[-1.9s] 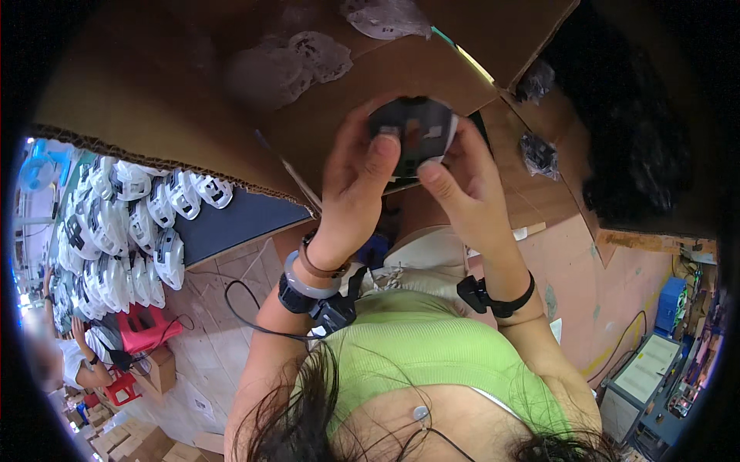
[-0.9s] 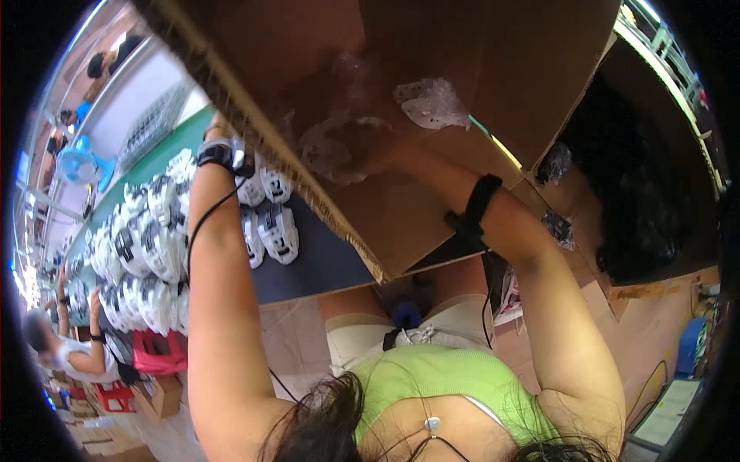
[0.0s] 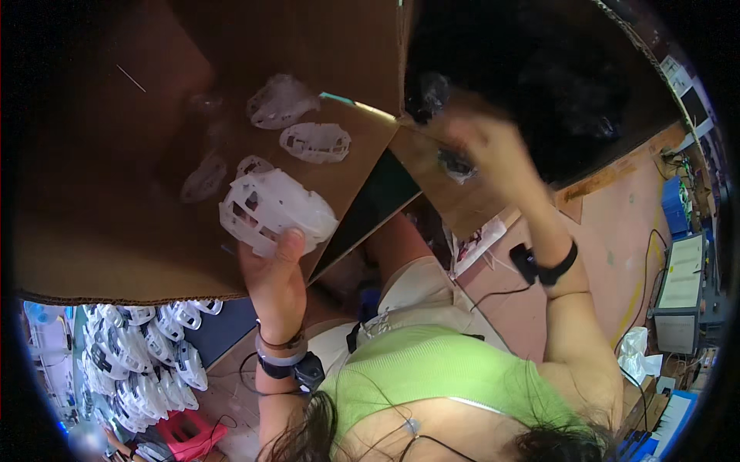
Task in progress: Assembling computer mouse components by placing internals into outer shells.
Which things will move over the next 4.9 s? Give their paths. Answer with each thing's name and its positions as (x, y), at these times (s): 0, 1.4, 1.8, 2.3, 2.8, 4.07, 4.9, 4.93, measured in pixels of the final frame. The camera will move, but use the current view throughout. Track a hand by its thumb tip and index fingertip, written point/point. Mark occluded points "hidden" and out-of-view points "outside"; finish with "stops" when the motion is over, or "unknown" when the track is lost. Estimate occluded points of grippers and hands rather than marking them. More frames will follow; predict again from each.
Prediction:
white plastic mouse frame: (277, 211) (285, 220) (307, 218) (328, 216) (198, 418) hidden hidden hidden
black mouse button cover: hidden (326, 215) (315, 207) (322, 193) (177, 410) hidden hidden hidden
large open cardboard box: (220, 144) (220, 144) (220, 144) (220, 144) (220, 144) (247, 143) (267, 139) (267, 139)
left hand: (296, 234)/(271, 188) (319, 260)/(298, 187) (306, 230)/(302, 194) (342, 222)/(310, 182) (133, 393)/(129, 367) (273, 274)/(192, 267) (357, 216)/(360, 183) (360, 213)/(362, 179)
right hand: (456, 138)/(452, 127) (351, 207)/(348, 161) (333, 213)/(346, 154) (344, 212)/(347, 165) (406, 220)/(389, 194) (388, 40)/(395, 29) (538, 120)/(536, 106) (530, 120)/(527, 105)

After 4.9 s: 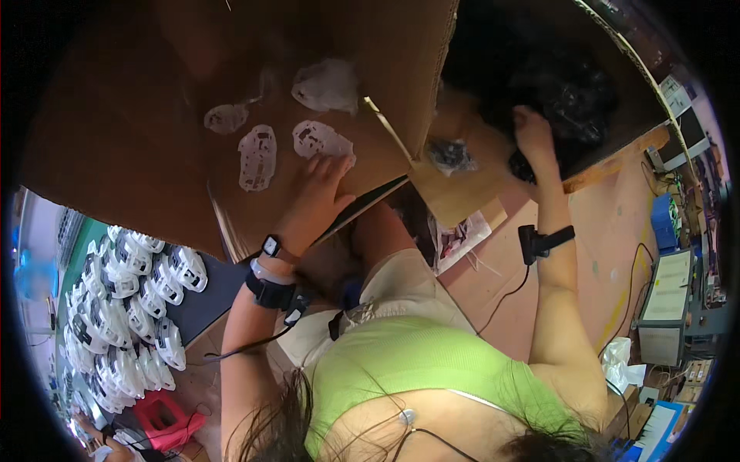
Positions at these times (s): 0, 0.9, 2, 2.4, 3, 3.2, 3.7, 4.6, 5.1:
white plastic mouse frame: (321, 140) (302, 128) (269, 201) (273, 213) (279, 216) (264, 207) (232, 302) hidden hidden
black mouse button cover: hidden (545, 87) (264, 215) (274, 220) (259, 215) (243, 210) (203, 313) hidden hidden
white plastic mouse frame: (257, 157) (257, 157) (257, 157) (257, 157) (257, 157) (257, 157) (257, 157) (257, 157) (220, 153)
left hand: (348, 193)/(352, 161) (309, 138)/(295, 129) (277, 229)/(237, 180) (280, 243)/(245, 187) (248, 221)/(248, 197) (232, 219)/(222, 189) (208, 340)/(192, 292) (283, 213)/(270, 184) (240, 177)/(233, 162)
right hand: (518, 119)/(516, 105) (562, 100)/(556, 86) (275, 183)/(271, 150) (273, 197)/(270, 184) (274, 183)/(284, 144) (266, 230)/(264, 186) (279, 318)/(249, 229) (489, 94)/(488, 91) (491, 91)/(494, 83)

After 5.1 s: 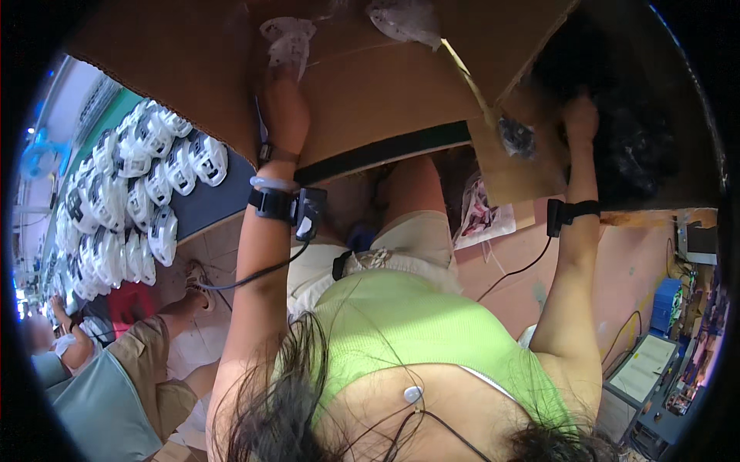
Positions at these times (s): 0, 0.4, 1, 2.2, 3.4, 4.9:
white plastic mouse frame: (287, 52) (318, 58) (361, 97) (338, 115) hidden hidden
black mouse button cover: hidden hidden (416, 122) (347, 107) hidden hidden
left hand: (299, 81)/(297, 65) (276, 39)/(262, 28) (351, 122)/(351, 72) (322, 112)/(325, 85) (187, 30)/(176, 31) (305, 32)/(300, 32)
right hand: (570, 101)/(575, 95) (602, 108)/(595, 97) (451, 110)/(443, 92) (358, 99)/(383, 81) (407, 191)/(410, 155) (510, 68)/(497, 33)

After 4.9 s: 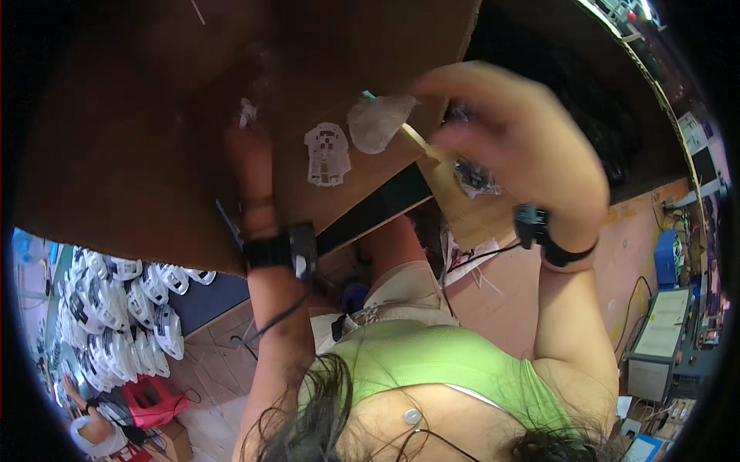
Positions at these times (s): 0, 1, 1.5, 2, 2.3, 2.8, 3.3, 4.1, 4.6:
white plastic mouse frame: (247, 113) (360, 200) (319, 202) (308, 207) (319, 201) (303, 231) (127, 183) hidden hidden
black mouse button cover: hidden (394, 167) (391, 174) (332, 171) (337, 172) (320, 210) (126, 169) hidden hidden
white plastic mouse frame: (327, 154) (327, 154) (327, 154) (327, 154) (327, 154) (327, 154) (327, 154) (327, 154) (316, 190)
black part in clear plastic bag: hidden hidden (422, 122) (422, 122) (422, 122) (422, 122) (422, 122) (422, 122) (459, 134)
left hand: (258, 116)/(253, 115) (345, 173)/(359, 139) (334, 201)/(336, 147) (327, 183)/(323, 148) (326, 183)/(319, 144) (318, 265)/(299, 213) (148, 145)/(148, 157) (326, 204)/(324, 164) (320, 197)/(304, 183)
right hand: (455, 130)/(436, 94) (415, 177)/(390, 163) (397, 181)/(376, 149) (381, 189)/(343, 161) (361, 197)/(366, 147) (344, 240)/(352, 183) (352, 268)/(342, 225) (371, 186)/(367, 164) (468, 137)/(471, 115)

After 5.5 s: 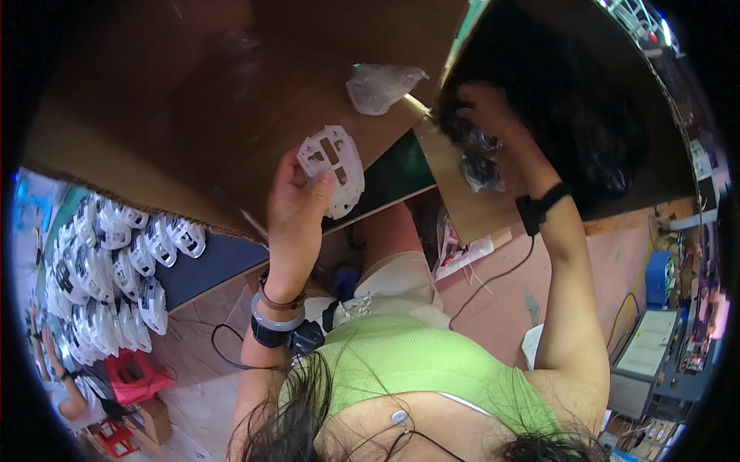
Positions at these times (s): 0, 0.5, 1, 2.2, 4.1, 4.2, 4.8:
white plastic mouse frame: (332, 169) (317, 167) (283, 186) (130, 193) hidden hidden hidden
black mouse button cover: hidden (366, 138) (341, 147) (105, 194) hidden hidden hidden
white plastic mouse frame: (380, 88) (380, 88) (380, 88) (380, 88) (367, 79) (359, 73) (384, 134)
black mouse button cover: hidden hidden hidden hidden (491, 95) (488, 96) (416, 134)
left hand: (328, 174)/(316, 142) (333, 169)/(319, 129) (325, 181)/(312, 129) (112, 216)/(109, 198) (387, 115)/(375, 82) (395, 99)/(387, 64) (400, 157)/(387, 115)
right hand: (468, 112)/(465, 93) (401, 164)/(395, 138) (384, 172)/(376, 153) (396, 246)/(375, 187) (487, 109)/(493, 93) (482, 111)/(491, 92) (449, 143)/(429, 138)

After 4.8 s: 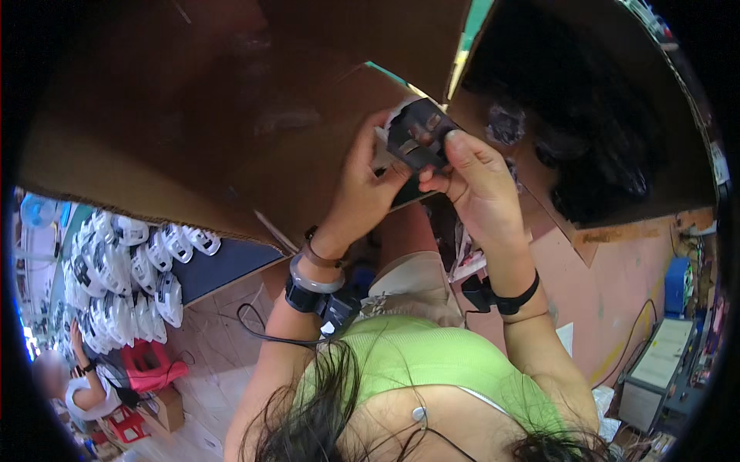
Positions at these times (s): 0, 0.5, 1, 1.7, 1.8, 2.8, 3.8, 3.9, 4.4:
white plastic mouse frame: (393, 133) (353, 138) (350, 158) (132, 184) (137, 159) hidden hidden hidden hidden
black mouse button cover: (422, 134) (394, 145) (370, 144) (111, 180) (120, 155) hidden hidden hidden hidden
left hand: (408, 157)/(395, 114) (388, 176)/(379, 124) (374, 183)/(349, 126) (120, 191)/(119, 177) (130, 170)/(124, 162) (397, 211)/(377, 136) (488, 109)/(482, 99) (490, 103)/(482, 100) (484, 116)/(482, 119)
right hand: (456, 142)/(437, 138) (422, 150)/(417, 144) (384, 185)/(387, 141) (431, 261)/(405, 205) (425, 261)/(404, 206) (499, 109)/(501, 98) (527, 118)/(522, 116) (533, 105)/(525, 106) (521, 129)/(531, 109)

